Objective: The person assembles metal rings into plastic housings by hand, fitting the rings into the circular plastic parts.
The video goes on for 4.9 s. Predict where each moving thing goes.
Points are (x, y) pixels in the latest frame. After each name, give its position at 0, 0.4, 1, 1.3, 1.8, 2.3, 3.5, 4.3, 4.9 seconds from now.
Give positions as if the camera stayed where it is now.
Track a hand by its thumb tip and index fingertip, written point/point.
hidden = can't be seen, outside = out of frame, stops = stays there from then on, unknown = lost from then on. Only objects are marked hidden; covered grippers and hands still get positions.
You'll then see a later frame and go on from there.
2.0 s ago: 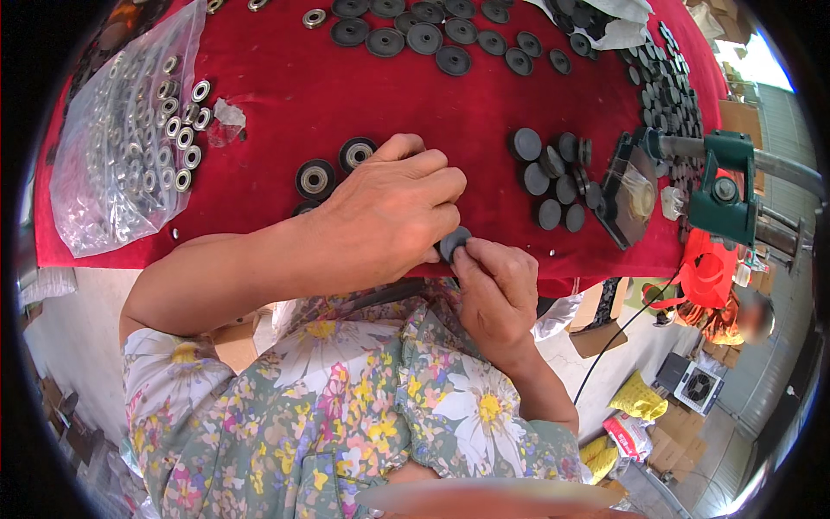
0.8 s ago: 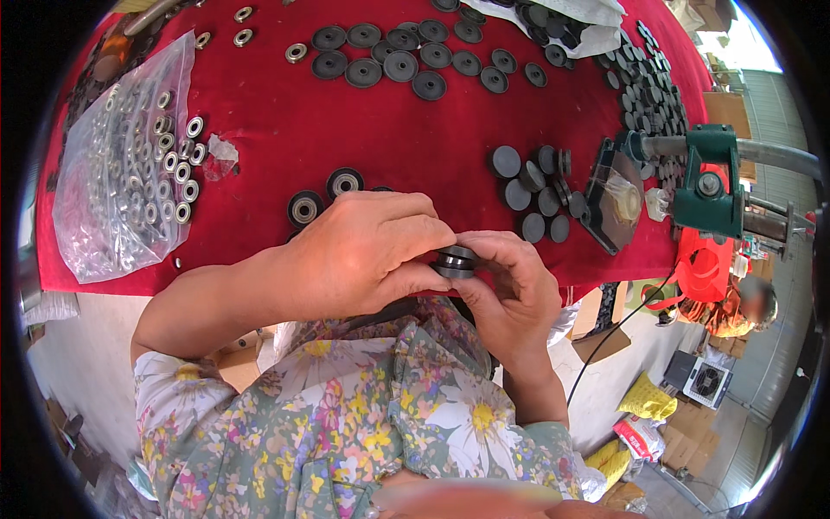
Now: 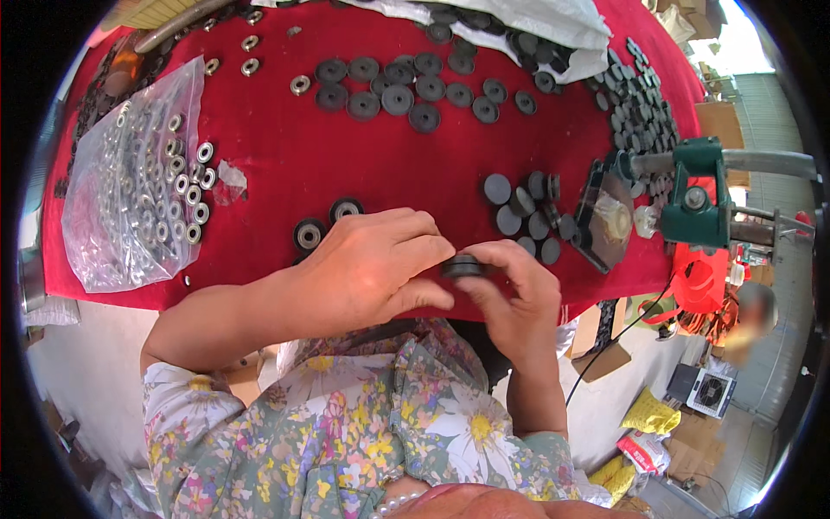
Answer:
black plastic cap: hidden hidden hidden hidden hidden hidden (443, 34) (388, 57) (405, 85)
black plastic disc: hidden hidden (448, 74) (411, 65) (381, 81) (325, 92) stops
black plastic disc: hidden hidden hidden hidden hidden (371, 65) (387, 103) stops
left hand: (439, 310)/(445, 255) (410, 273)/(422, 216) (381, 255)/(393, 226) (399, 253)/(408, 225) (404, 251)/(411, 222) (403, 253)/(413, 218) (400, 252)/(414, 210) (397, 251)/(408, 220) (390, 247)/(400, 211)
right hand: (464, 281)/(473, 258) (541, 173)/(544, 155) (451, 83)/(459, 64) (429, 73)/(424, 57) (407, 69)/(404, 58) (377, 68)/(382, 53) (446, 43)/(462, 32) (442, 58)/(445, 52) (413, 92)/(423, 76)

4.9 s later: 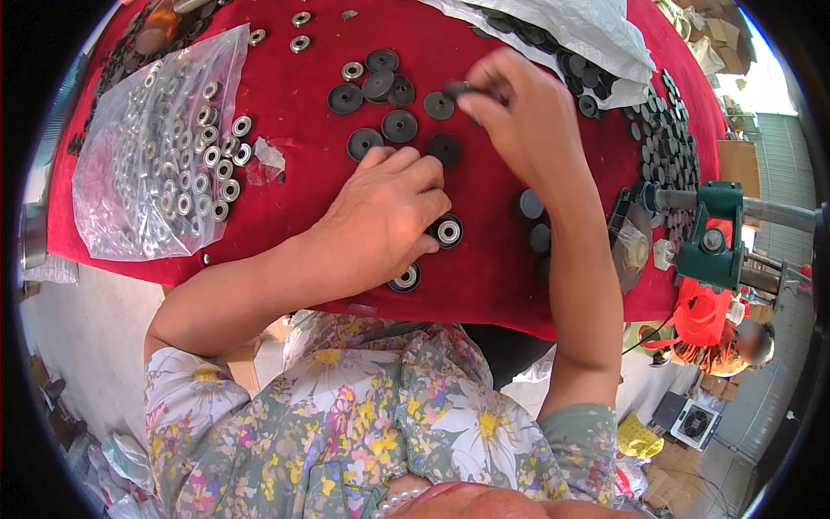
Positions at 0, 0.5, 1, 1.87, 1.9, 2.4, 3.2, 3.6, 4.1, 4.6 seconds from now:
black housing with metal bearing: (447, 231) (447, 233) (456, 241) (496, 259) (499, 258) (513, 264) (593, 263) hidden hidden hidden
black plastic cap: (460, 91) (448, 229) (450, 231) (472, 272) (473, 273) (470, 274) (589, 263) hidden hidden hidden
black housing with metal bearing: (403, 276) (403, 276) (403, 276) hidden hidden hidden (410, 285) (448, 272) (444, 263) (440, 253)
black plastic cap: hidden (526, 81) (526, 81) (526, 81) (526, 81) (526, 81) (526, 81) (526, 81) (519, 61) (464, 241)
left hand: (423, 249)/(441, 215) (420, 244)/(432, 213) (424, 247)/(436, 211) (460, 293)/(461, 245) (463, 294)/(464, 246) (468, 300)/(461, 252) (390, 303)/(414, 267) (428, 291)/(451, 264) (426, 278)/(449, 251) (404, 233)/(420, 195)
right hand: (467, 99)/(479, 85) (459, 252)/(463, 247) (454, 251)/(467, 222) (465, 278)/(485, 245) (465, 278)/(485, 246) (457, 281)/(489, 256) (584, 260)/(592, 239) (558, 102)/(558, 89) (512, 65)/(519, 59) (477, 245)/(475, 228)

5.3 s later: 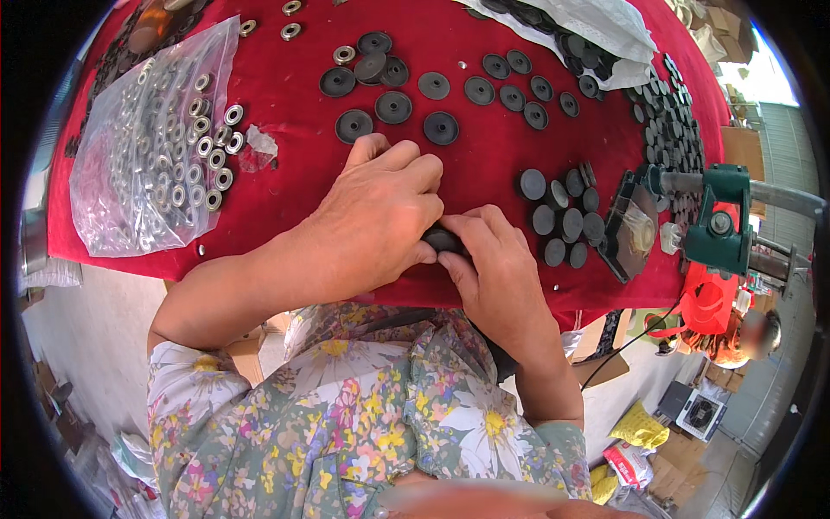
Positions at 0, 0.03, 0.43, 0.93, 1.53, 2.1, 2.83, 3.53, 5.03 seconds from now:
black housing with metal bearing: (440, 241) (440, 241) (470, 246) (469, 254) (492, 244) hidden hidden hidden hidden
black plastic cap: (445, 239) (445, 239) (469, 257) (475, 261) (502, 253) hidden hidden hidden hidden
black plastic disc: hidden hidden hidden hidden hidden hidden (484, 52) (477, 63) (506, 151)
black housing with metal bearing: hidden hidden hidden hidden hidden (388, 196) (412, 214) (420, 217) (431, 214)
black housing with metal bearing: hidden hidden hidden hidden hidden (374, 233) (415, 259) stops
left hand: (422, 256)/(426, 223) (422, 257)/(426, 224) (451, 279)/(456, 235) (465, 286)/(458, 243) (463, 289)/(466, 235) (372, 229)/(381, 189) (397, 236)/(413, 202) (406, 238)/(422, 202) (423, 232)/(436, 188)
right hand: (445, 254)/(448, 223) (445, 256)/(449, 223) (467, 269)/(482, 236) (462, 270)/(485, 246) (501, 255)/(515, 228) (558, 119)/(559, 101) (539, 58)/(534, 46) (497, 64)/(501, 56) (506, 169)/(501, 125)

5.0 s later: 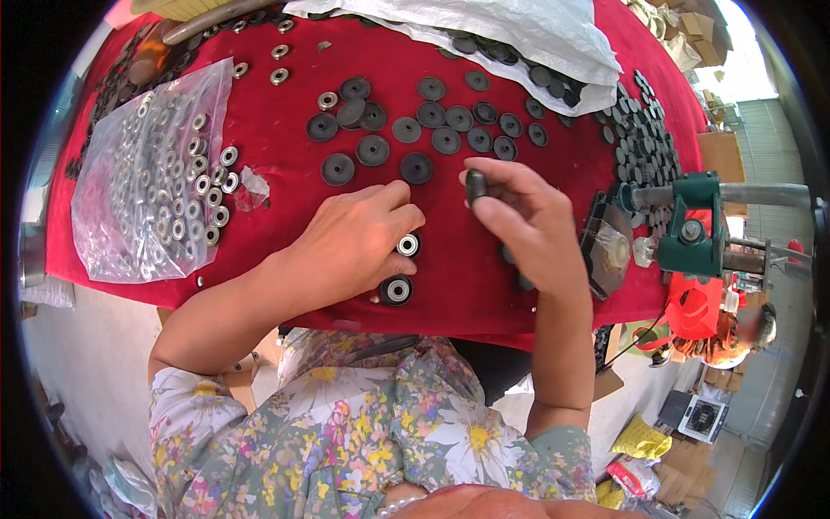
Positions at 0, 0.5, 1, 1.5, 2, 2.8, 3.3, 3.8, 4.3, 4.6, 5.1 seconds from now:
black plastic disc: (351, 112) (351, 112) (351, 112) (351, 112) (351, 112) (339, 114) (343, 103) (337, 137) (319, 150) (318, 150) (312, 152)
black plastic disc: (475, 187) (391, 142) stops
black plastic cap: hidden hidden hidden hidden hidden hidden hidden hidden (495, 87) (492, 91) (454, 81)
left hand: (404, 266)/(413, 225) (393, 270)/(405, 234) (392, 271)/(407, 240) (393, 271)/(406, 240) (399, 269)/(413, 239) (341, 135)/(339, 106) (329, 114)/(325, 106) (320, 139)/(314, 137) (293, 147)/(292, 144) (294, 136)/(294, 126) (390, 211)/(393, 186)
right hand: (476, 204)/(470, 163) (444, 142)/(444, 107) (560, 125)/(557, 109) (531, 145)/(528, 117) (464, 151)/(465, 116) (522, 86)/(527, 59) (530, 96)/(537, 77) (495, 113)/(486, 90) (506, 98)/(504, 86) (490, 98)/(493, 82) (460, 81)/(459, 73)

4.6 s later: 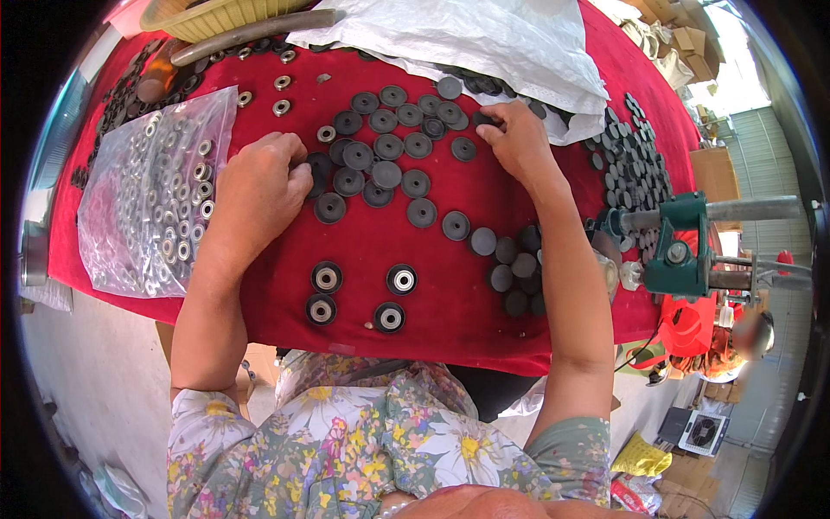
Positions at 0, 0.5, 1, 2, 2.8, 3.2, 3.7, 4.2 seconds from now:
black housing with metal bearing: (402, 279) (402, 279) (402, 279) (402, 279) (399, 276) (398, 276) (413, 284) (426, 300)
black plastic cap: (482, 121) (446, 112) (423, 124) (425, 267) (409, 290) (406, 283) (416, 293) (427, 311)
left hand: (293, 168)/(293, 157) (382, 241)/(386, 218) (392, 295)/(398, 264) (382, 287)/(396, 255) (382, 287)/(393, 256) (382, 291)/(392, 258) (398, 304)/(403, 270) (421, 333)/(414, 293)
right hand: (480, 128)/(483, 112) (451, 112)/(451, 104) (435, 137)/(434, 123) (432, 286)/(433, 284) (412, 293)/(421, 273) (412, 285)/(419, 264) (416, 306)/(422, 273) (426, 317)/(440, 292)

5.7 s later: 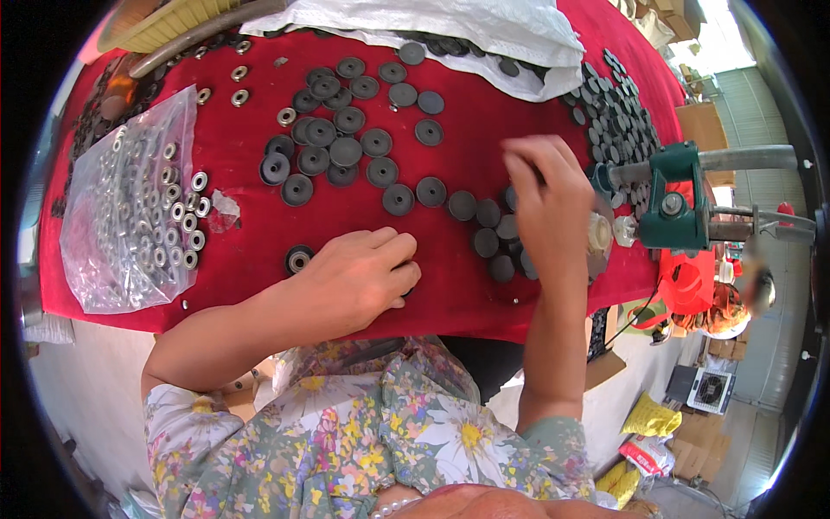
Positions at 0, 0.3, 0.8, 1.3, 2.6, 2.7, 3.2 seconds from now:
black plastic disc: (411, 53) (420, 52) (464, 90) (434, 207) (357, 159) stops
black plastic disc: (431, 101) (431, 101) (431, 101) (431, 101) (431, 101) (431, 101) (393, 102)
left hand: (387, 307)/(407, 278) (398, 305)/(416, 276) (395, 307)/(414, 278) (400, 300)/(413, 256) (397, 305)/(412, 278) stops
right hand: (510, 158)/(511, 146) (421, 61)/(428, 52) (473, 86)/(469, 87) (449, 196)/(452, 193) (450, 89)/(442, 77) (450, 96)/(441, 84) (415, 111)/(412, 95)

